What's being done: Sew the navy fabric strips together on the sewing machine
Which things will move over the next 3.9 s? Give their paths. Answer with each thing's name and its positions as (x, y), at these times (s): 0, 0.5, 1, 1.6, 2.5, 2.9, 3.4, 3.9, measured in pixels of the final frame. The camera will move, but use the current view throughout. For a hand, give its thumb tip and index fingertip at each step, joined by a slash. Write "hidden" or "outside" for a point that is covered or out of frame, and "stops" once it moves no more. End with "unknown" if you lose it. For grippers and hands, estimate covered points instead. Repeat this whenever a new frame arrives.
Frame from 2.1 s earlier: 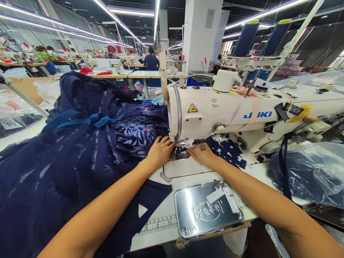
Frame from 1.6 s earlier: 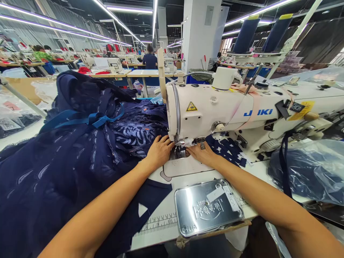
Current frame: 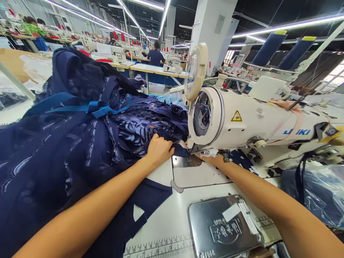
navy patterned garment fabric: (105, 142) (106, 140) (100, 151) (126, 151) (119, 153) (115, 154) stops
left hand: (173, 148)/(168, 150) (174, 145)/(169, 148) (152, 196)/(153, 198) (226, 183)/(213, 193) (192, 190)/(199, 180) (190, 188)/(198, 182) (189, 186)/(196, 183) (190, 188)/(193, 172)

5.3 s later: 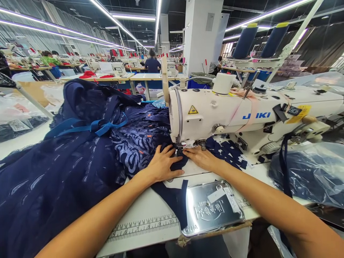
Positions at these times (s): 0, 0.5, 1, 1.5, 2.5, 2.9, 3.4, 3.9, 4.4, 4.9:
left hand: (182, 172)/(182, 158) (170, 165)/(179, 160) (176, 156)/(176, 155) (177, 163)/(177, 162) (169, 169)/(181, 163) (169, 168)/(181, 162) (168, 163)/(180, 158) (172, 157)/(177, 154) (169, 156)/(174, 150) (169, 154)/(175, 149)
right hand: (189, 156)/(182, 153) (188, 158)/(183, 155) (184, 161)/(184, 161) (184, 161)/(182, 161) (187, 166)/(183, 164) (186, 165)/(184, 164) (185, 164)/(182, 160) unknown

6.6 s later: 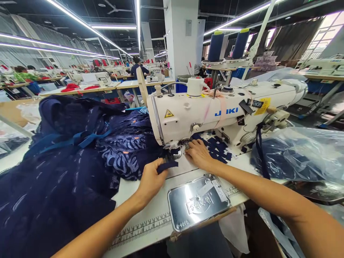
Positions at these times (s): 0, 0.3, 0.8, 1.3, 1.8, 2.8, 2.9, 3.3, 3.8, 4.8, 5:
navy patterned garment fabric: (103, 161) (105, 161) (101, 164) (99, 165) (97, 165) (100, 163) (100, 164) (99, 165) (101, 161) stops
left hand: (167, 166)/(166, 174) (172, 164)/(172, 167) (164, 177)/(176, 172) (168, 183)/(174, 176) (167, 178)/(173, 176) (172, 170)/(175, 168) (172, 169)/(175, 168) (172, 165)/(175, 164) (161, 166)/(169, 165) (161, 171)/(172, 165) (161, 170)/(172, 164)
right hand: (186, 154)/(187, 155) (191, 154)/(190, 153) (184, 162)/(181, 160) (178, 160)/(178, 163) (178, 162)/(176, 165) (180, 159)/(172, 157) (180, 159)/(172, 157) (180, 158)/(172, 155) (176, 161)/(173, 160) (176, 165)/(172, 165) (176, 165)/(171, 164)

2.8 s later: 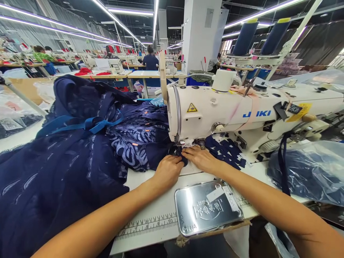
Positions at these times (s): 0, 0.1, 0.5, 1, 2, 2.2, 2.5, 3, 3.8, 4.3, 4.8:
left hand: (180, 167)/(183, 166) (180, 166)/(183, 165) (181, 162)/(183, 162) (170, 162)/(178, 162) (169, 167)/(181, 162) (169, 166)/(181, 162) (169, 165)/(180, 160) (166, 159)/(179, 156) (167, 157)/(173, 151) (166, 155)/(175, 149) (168, 152)/(176, 148)
right hand: (189, 157)/(181, 154) (189, 157)/(181, 153) (190, 156)/(181, 152) (186, 158)/(182, 157) (186, 163)/(181, 162) (186, 163)/(180, 161) (185, 163)/(180, 161) (185, 162)/(180, 155) (188, 149)/(188, 151) (185, 151)/(185, 152) (185, 151)/(185, 152)

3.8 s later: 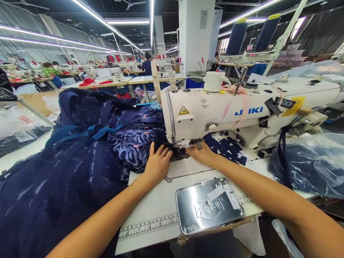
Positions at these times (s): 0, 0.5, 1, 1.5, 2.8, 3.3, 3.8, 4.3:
navy patterned garment fabric: (112, 156) (112, 155) (111, 155) (107, 159) (104, 160) (112, 158) (92, 165) (102, 168)
left hand: (167, 160)/(173, 153) (167, 157)/(175, 151) (169, 154)/(176, 149) (171, 157)/(176, 152) (155, 170)/(160, 171) (139, 168)/(150, 163) (147, 164)/(150, 162) (167, 203)/(170, 212)
right hand: (188, 150)/(188, 152) (185, 152)/(185, 153) (185, 152)/(185, 153) (186, 153)/(184, 152) (138, 139)/(144, 132) (169, 166)/(169, 163) (201, 145)/(201, 147) (194, 160)/(196, 160)

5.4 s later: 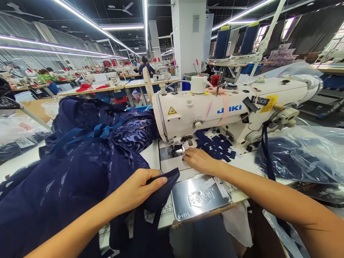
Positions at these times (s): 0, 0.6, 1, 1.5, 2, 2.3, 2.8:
small navy fabric tab: (184, 158) (182, 157) (181, 156) (179, 158) (177, 159) (175, 156) (174, 152)
left hand: (168, 178)/(152, 190) (172, 165)/(177, 166) (171, 174)/(178, 167) (173, 174)/(179, 169) (173, 173)/(178, 168) (169, 173)/(173, 172) (176, 167)/(178, 166)
right hand: (187, 160)/(187, 161) (184, 158)/(185, 161) (184, 157)/(185, 157) (181, 157)/(181, 159) (180, 161)/(179, 163) (182, 162)/(177, 159) (183, 156)/(175, 154)

